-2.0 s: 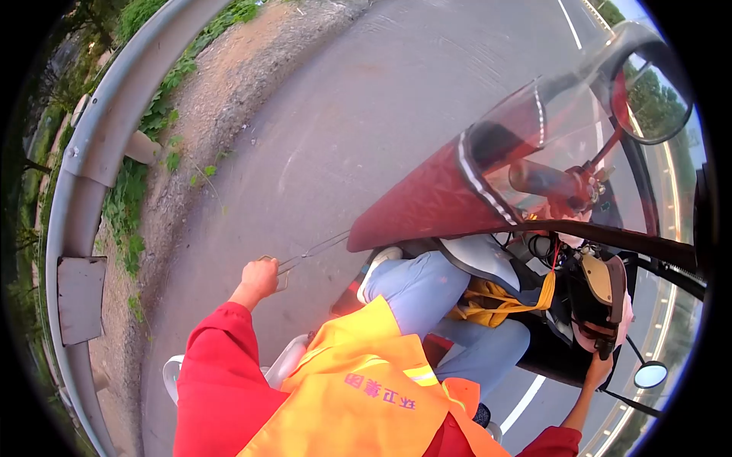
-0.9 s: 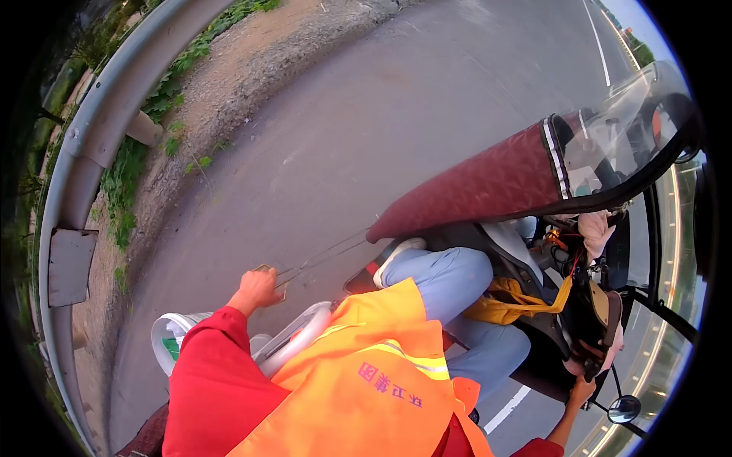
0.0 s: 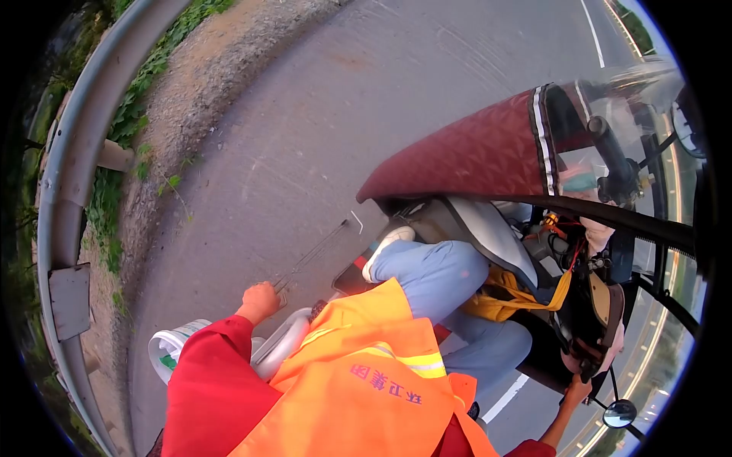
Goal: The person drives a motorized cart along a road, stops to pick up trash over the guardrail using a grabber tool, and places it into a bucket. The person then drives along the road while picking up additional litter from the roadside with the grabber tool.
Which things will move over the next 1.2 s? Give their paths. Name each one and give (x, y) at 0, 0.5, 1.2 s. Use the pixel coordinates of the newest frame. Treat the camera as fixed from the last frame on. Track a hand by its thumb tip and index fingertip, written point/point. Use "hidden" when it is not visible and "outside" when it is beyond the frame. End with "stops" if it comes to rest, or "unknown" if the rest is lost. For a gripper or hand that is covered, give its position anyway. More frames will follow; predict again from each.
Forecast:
long metal litter tongs: (309, 257) (324, 251) (290, 257)
left hand: (280, 297)/(270, 293) (292, 281)/(283, 271) (261, 303)/(243, 291)

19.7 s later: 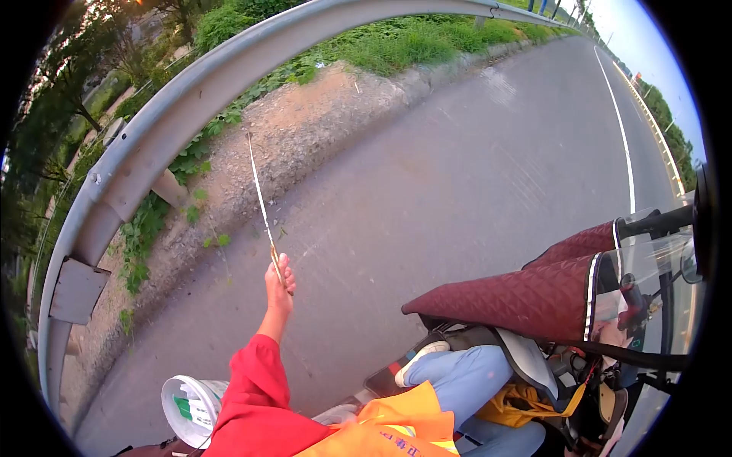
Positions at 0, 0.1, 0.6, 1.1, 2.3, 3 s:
long metal litter tongs: (264, 214) (245, 213) (311, 265) (542, 261) (618, 155) (607, 159)
maroon motorized cart with canopy: (572, 366) (572, 366) (572, 366) (572, 366) (635, 241) (643, 214)
left hand: (284, 255)/(285, 264) (276, 252)/(279, 259) (343, 292)/(340, 299) (548, 322)/(539, 315) (620, 185)/(619, 184) (609, 171)/(608, 172)
right hand: (630, 342)/(624, 327) (616, 379)/(616, 373) outside outside (672, 299)/(675, 302) (677, 266)/(680, 269)

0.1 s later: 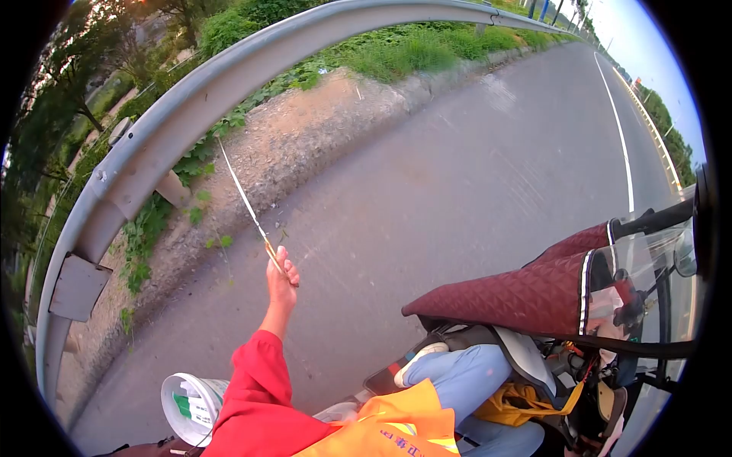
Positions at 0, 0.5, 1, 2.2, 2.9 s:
long metal litter tongs: (252, 211) (315, 262) (536, 256) (613, 158) (603, 163)
maroon motorized cart with canopy: (572, 366) (572, 366) (572, 366) (633, 243) (640, 216)
left hand: (281, 249)/(284, 257) (346, 287)/(342, 295) (543, 316)/(534, 309) (616, 188)/(615, 187) (605, 175)/(604, 176)
right hand: (615, 378)/(615, 372) outside outside (670, 299)/(673, 301) (675, 266)/(678, 269)

